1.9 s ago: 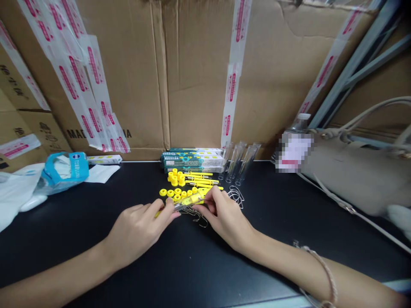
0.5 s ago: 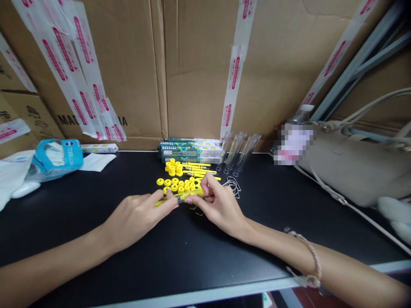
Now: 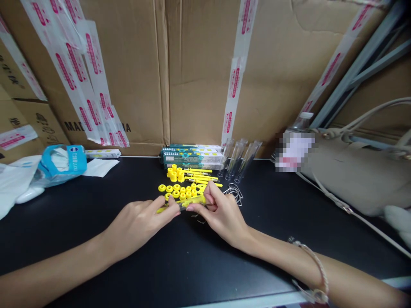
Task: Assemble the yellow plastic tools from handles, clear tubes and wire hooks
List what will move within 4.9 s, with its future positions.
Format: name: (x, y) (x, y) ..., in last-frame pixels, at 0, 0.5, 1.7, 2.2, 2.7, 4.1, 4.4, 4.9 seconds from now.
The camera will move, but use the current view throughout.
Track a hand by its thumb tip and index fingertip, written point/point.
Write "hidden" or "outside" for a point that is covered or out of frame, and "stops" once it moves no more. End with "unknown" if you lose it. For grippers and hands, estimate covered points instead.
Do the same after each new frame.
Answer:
clear tube with yellow plunger and hook: (180, 205) (182, 205) (173, 199) (148, 217) (140, 229) (143, 228) stops
yellow end cap: (198, 200) (200, 200) (189, 195) (184, 203) (185, 211) (184, 219) (182, 223) (182, 222)
bent wire handle loop: hidden hidden hidden hidden hidden (192, 224) (191, 221) (221, 185)
left hand: (173, 211)/(173, 205) (166, 206)/(173, 206) (163, 203)/(174, 191) (171, 209)/(178, 198) (174, 221)/(178, 216) (175, 222)/(173, 223) stops
right hand: (189, 202)/(212, 205) (190, 203)/(214, 209) (196, 196)/(199, 198) (190, 208)/(193, 212) (180, 218)/(195, 224) (181, 235)/(199, 238) (191, 234)/(198, 237) (219, 186)/(218, 192)

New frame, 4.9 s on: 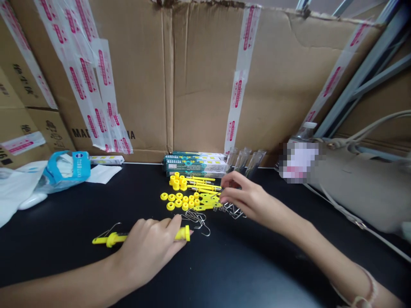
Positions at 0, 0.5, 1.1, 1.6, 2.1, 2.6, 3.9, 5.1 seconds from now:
right hand: (223, 196)/(222, 203) (234, 200)/(234, 202) (293, 250)/(280, 255) (212, 210)/(205, 209) (214, 211)/(207, 209) (214, 229)/(212, 222) (219, 218)/(216, 211) (211, 208)/(212, 211)

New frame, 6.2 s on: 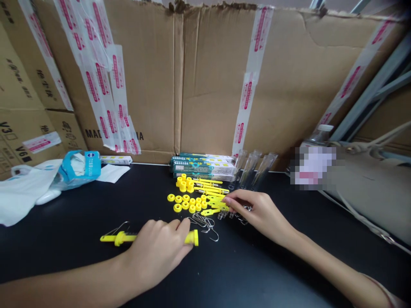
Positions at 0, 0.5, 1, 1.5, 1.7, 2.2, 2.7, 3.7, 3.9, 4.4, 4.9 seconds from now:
yellow end cap: (193, 238) (193, 238) (193, 237) (193, 237) (193, 237) (193, 236) (204, 266) (204, 268) (204, 268) (204, 269) (200, 253)
left hand: (180, 239)/(180, 238) (180, 238)/(180, 238) (181, 238)/(182, 236) (180, 238)/(181, 237) (181, 239)/(182, 235) (180, 238)/(182, 236) (186, 240)/(224, 225) (193, 242)/(227, 229) (193, 241)/(233, 238) (193, 240)/(234, 234) (191, 234)/(211, 210)
right hand: (226, 199)/(225, 207) (239, 210)/(235, 200) (245, 209)/(240, 200) (248, 206)/(243, 204) (248, 206)/(237, 201) (242, 194)/(228, 181) (232, 215)/(203, 207) (224, 219)/(211, 223) (226, 217)/(199, 209) (223, 221)/(201, 206) (221, 220)/(208, 209)

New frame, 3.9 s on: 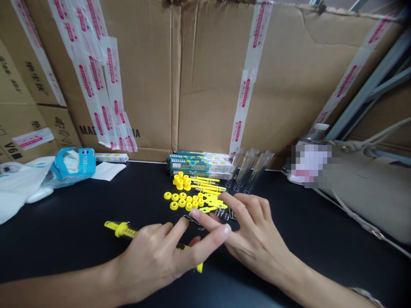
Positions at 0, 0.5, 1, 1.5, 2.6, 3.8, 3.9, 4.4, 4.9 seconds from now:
clear tube with yellow plunger and hook: (148, 241) (146, 243) (143, 240) (147, 241) (159, 242) (168, 216) (170, 216) stops
yellow end cap: (199, 266) (199, 267) (196, 251) (198, 259) (196, 264) (180, 202) (182, 202) (185, 203) (186, 204)
left hand: (189, 238)/(229, 235) (189, 238)/(231, 231) (187, 232)/(207, 207) (190, 237)/(204, 215) (196, 250)/(201, 223) (209, 233)/(203, 236) (206, 232)/(202, 235) (205, 232)/(200, 236) (207, 231)/(198, 236)
right hand: (222, 215)/(195, 206) (219, 219)/(197, 204) (217, 218)/(205, 206) (215, 224)/(201, 212) (219, 243)/(198, 231) (227, 212)/(199, 223) (225, 213)/(200, 222) (222, 218)/(218, 225) (218, 220)/(216, 227)

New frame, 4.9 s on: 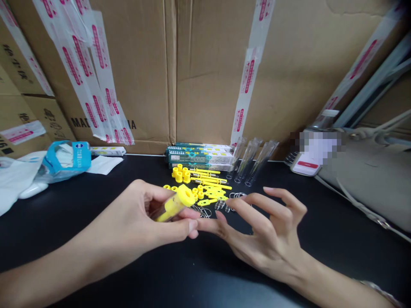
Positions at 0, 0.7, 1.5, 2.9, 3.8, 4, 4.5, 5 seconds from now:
clear tube with yellow plunger and hook: (167, 210) (161, 218) (165, 212) (160, 209) (163, 229) (163, 229) (168, 241) (170, 243)
yellow end cap: (183, 198) (182, 201) (182, 201) (201, 206) (210, 196) (203, 202) (195, 216) (201, 205)
left hand: (206, 226)/(197, 231) (205, 239)/(198, 239) (206, 232)/(205, 234) (181, 213)/(180, 204) (184, 225)/(188, 212) (183, 228)/(180, 227) (186, 236)/(184, 232) (185, 229)/(193, 215)
right hand: (218, 213)/(216, 220) (222, 213)/(218, 227) (218, 219)/(220, 232) (204, 212)/(203, 202) (215, 197)/(206, 187) (210, 205)/(199, 192) (201, 220)/(189, 207) (203, 206)/(197, 200)

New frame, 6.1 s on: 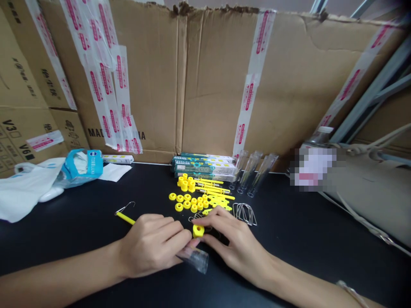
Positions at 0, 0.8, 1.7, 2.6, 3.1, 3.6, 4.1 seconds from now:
clear tube with yellow plunger and hook: (180, 250) (180, 246) (174, 245) (177, 242) (175, 248) (178, 247) (176, 222)
yellow end cap: (198, 230) (209, 212) (209, 212) (205, 218) (220, 226) (220, 228) (253, 201)
small metal spring: hidden hidden hidden hidden (196, 231) (195, 230) (231, 206)
left hand: (195, 239)/(185, 242) (192, 239)/(204, 222) (190, 237)/(203, 224) (195, 245)/(198, 233) (190, 242)/(193, 238) (191, 241)/(193, 238) (194, 232)/(188, 213)
right hand: (205, 233)/(195, 223) (210, 212)/(207, 210) (209, 213)/(206, 208) (205, 222)/(203, 213) (211, 221)/(212, 219) (195, 231)/(197, 234) (234, 208)/(233, 206)

